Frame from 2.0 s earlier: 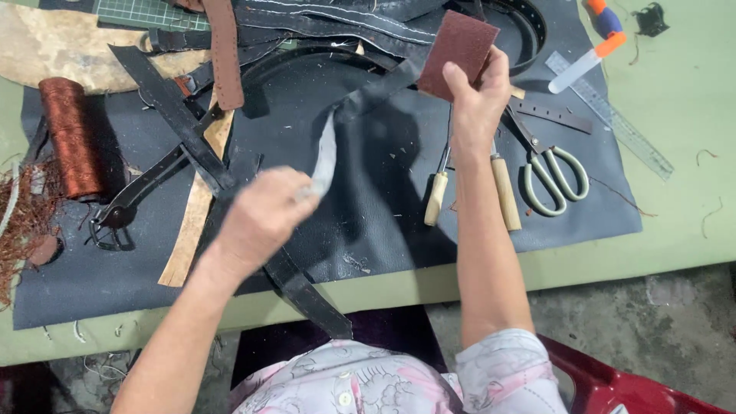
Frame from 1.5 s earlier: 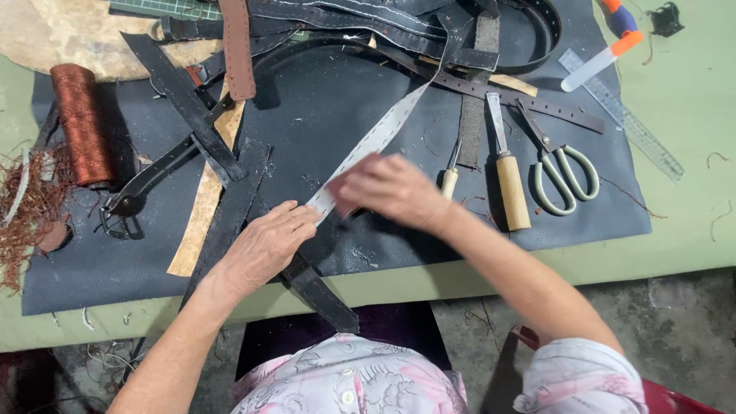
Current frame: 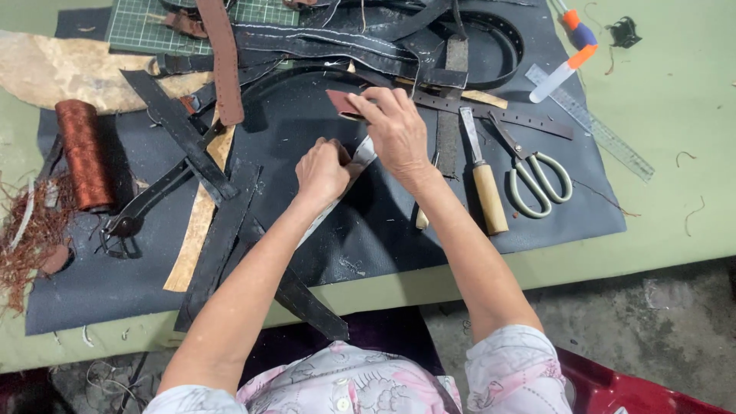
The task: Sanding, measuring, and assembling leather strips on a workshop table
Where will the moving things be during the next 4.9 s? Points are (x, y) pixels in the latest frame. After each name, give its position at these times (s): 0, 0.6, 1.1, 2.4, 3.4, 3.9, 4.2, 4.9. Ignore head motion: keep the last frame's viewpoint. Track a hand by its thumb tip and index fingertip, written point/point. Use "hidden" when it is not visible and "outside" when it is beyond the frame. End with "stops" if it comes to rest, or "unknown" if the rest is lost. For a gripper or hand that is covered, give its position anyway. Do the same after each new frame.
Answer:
reddish-brown sandpaper block: (347, 105) (375, 137) (393, 124) (388, 117) (393, 82) (387, 59) (333, 101) (354, 116)
black leather strip with white stitched backing: (354, 167) (314, 164) (318, 161) (314, 156) (321, 151) (319, 137) (311, 143) (307, 146)
left hand: (358, 167)/(345, 162) (307, 159)/(308, 155) (306, 159)/(307, 150) (307, 157)/(309, 157) (310, 150)/(314, 152) (306, 159)/(302, 160) (296, 149)/(296, 157) (293, 148)/(294, 154)
right hand: (372, 117)/(353, 97) (378, 138)/(365, 134) (394, 127)/(384, 122) (393, 121)/(383, 118) (390, 100)/(385, 88) (393, 61)/(387, 60) (351, 99)/(337, 86) (362, 116)/(348, 108)

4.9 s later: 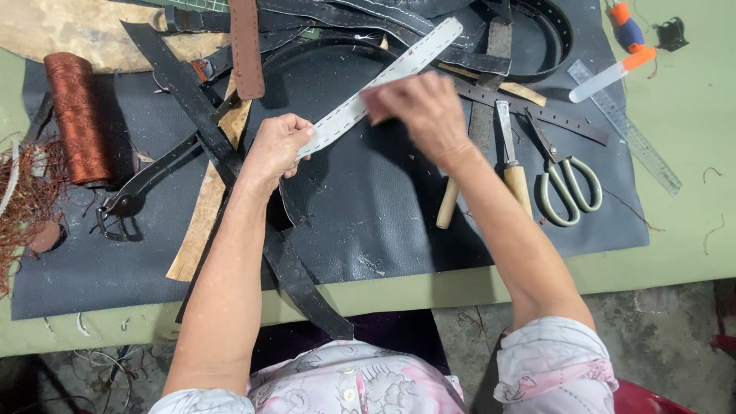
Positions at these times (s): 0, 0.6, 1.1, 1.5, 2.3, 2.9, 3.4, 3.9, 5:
reddish-brown sandpaper block: (385, 101) (402, 63) (374, 63) (351, 131) (351, 123) (375, 92) outside hidden (376, 128)
black leather strip with white stitched backing: (328, 129) (334, 126) (342, 118) (359, 92) (363, 88) (348, 106) (430, 30) hidden (331, 139)
right hand: (394, 101)/(379, 91) (406, 76)/(397, 60) (381, 66)/(370, 65) (369, 135)/(347, 129) (370, 122)/(351, 119) (399, 99)/(380, 94) (366, 8)/outside unknown

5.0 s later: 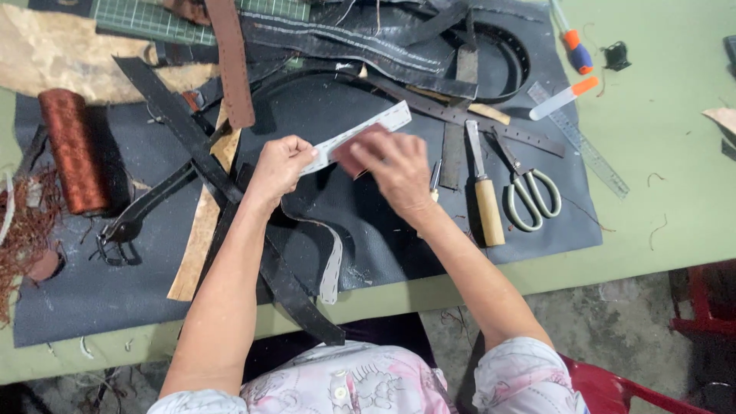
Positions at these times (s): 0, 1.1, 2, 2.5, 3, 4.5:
reddish-brown sandpaper block: (359, 151) (397, 129) (384, 133) (373, 123) (394, 72) (452, 104)
left hand: (314, 152)/(313, 156) (314, 158)/(311, 157) (311, 157)/(309, 158) (320, 158)/(323, 154) (321, 173)/(321, 171) (316, 161)/(310, 168)
right hand: (372, 154)/(355, 145) (407, 130)/(394, 126) (391, 138)/(382, 133) (376, 113)/(363, 111) (399, 73)/(404, 75) (458, 109)/(466, 85)

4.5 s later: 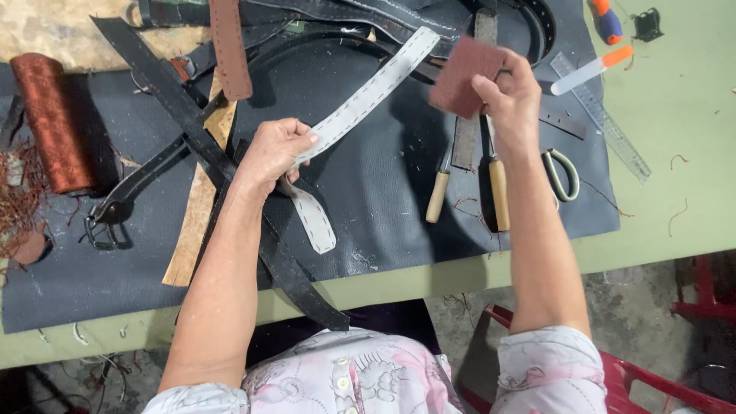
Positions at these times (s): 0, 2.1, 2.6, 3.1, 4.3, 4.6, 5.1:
reddish-brown sandpaper block: (467, 77) (455, 109) stops
black leather strip with white stitched backing: (328, 131) (342, 181) (335, 180) (329, 173) (331, 185) (331, 192) (335, 185)
scissors with pale green handles: (557, 167) (557, 167) (557, 167) (557, 167) (535, 155) (533, 160) (502, 164)
left hand: (318, 139)/(312, 147) (334, 103)/(334, 113) (322, 97)/(326, 106) (313, 96)/(304, 63) (327, 104)/(317, 91) (321, 96)/(309, 107) (193, 76)/(163, 62)

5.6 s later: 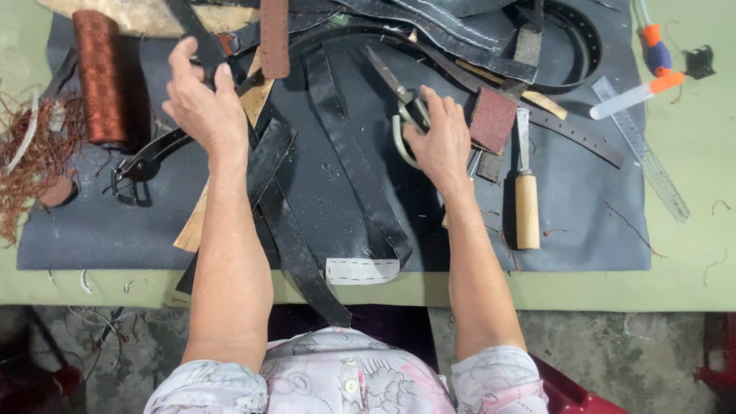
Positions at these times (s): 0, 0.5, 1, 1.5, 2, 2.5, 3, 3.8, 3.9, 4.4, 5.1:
black leather strip with white stitched backing: (359, 170) (359, 170) (359, 170) (348, 169) (380, 155) (373, 170) (361, 190) (366, 112) (367, 111) (368, 133) (367, 195)
black leather strip with slanted end: (207, 48) (318, 63) (321, 60) (301, 60) (289, 70) (315, 71) (312, 88) (248, 67) (251, 68) (303, 46) (375, 71)
left hand: (227, 70)/(195, 41) (310, 77)/(279, 36) (319, 94)/(291, 46) (297, 92)/(270, 47) (289, 95)/(274, 61) (339, 109)/(350, 113) (317, 79)/(321, 82) (202, 49)/(197, 34) (207, 48)/(204, 35) (321, 73)/(328, 73) (371, 113)/(376, 110)
right hand: (408, 126)/(424, 88) (370, 133)/(382, 106) (348, 153)/(349, 133) (337, 161)/(350, 137) (374, 140)/(380, 123) (379, 133)/(373, 104) (348, 160)/(347, 116) (415, 140)/(400, 99) (411, 141)/(394, 103) (380, 165)/(371, 177) (389, 138)/(390, 132)

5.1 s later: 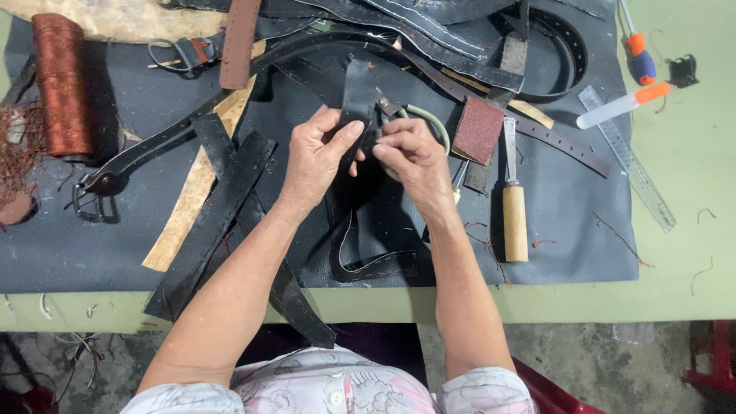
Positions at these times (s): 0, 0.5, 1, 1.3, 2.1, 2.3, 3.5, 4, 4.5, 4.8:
black leather strip with white stitched backing: (351, 213) (345, 216) (350, 225) (350, 221) (348, 220) (349, 221) (349, 233) (350, 232) (349, 229) (348, 225)
black leather strip with slanted end: (359, 83) (356, 73) (336, 73) (394, 58) (396, 70) (367, 82) (431, 121) (361, 139) (375, 141) (382, 147)
left hand: (356, 124)/(362, 121) (361, 108)/(358, 113) (371, 131)/(373, 134) (366, 131)/(369, 124) (366, 134)/(371, 130) (349, 126)/(356, 123) (355, 169)/(363, 106) (354, 137)/(322, 65) (353, 123)/(348, 120) (349, 119)/(347, 115)
right hand: (376, 150)/(377, 143) (430, 97)/(426, 102) (378, 129)/(377, 118) (419, 117)/(417, 114) (387, 125)/(392, 126) (382, 147)/(385, 152) (435, 111)/(432, 105) (371, 139)/(372, 146) (380, 128)/(383, 131) (386, 125)/(390, 95)

